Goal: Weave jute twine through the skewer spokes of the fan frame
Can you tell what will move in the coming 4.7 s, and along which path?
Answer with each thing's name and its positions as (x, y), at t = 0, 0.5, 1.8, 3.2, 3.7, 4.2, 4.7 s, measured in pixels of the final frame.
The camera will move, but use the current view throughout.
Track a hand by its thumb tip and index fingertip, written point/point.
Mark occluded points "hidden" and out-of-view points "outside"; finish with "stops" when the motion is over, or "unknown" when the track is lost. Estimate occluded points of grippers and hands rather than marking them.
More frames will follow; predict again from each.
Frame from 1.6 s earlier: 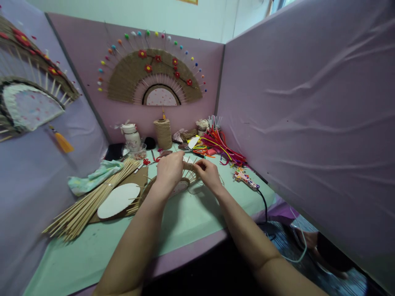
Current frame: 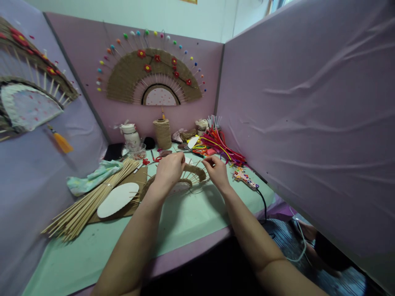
fan frame of skewers with woven jute: (181, 176) (179, 165) (176, 168) (163, 176) stops
loose jute twine strand: (201, 187) (204, 177) (202, 181) (197, 187) stops
left hand: (184, 163)/(183, 164) (177, 152)/(176, 155) (182, 151)/(184, 155) (177, 161)/(185, 150) (158, 148)/(161, 135) (176, 163)/(183, 154) (179, 167)/(184, 156)
right hand: (203, 160)/(203, 162) (210, 159)/(214, 159) (205, 168)/(203, 170) (194, 172)/(191, 176) stops

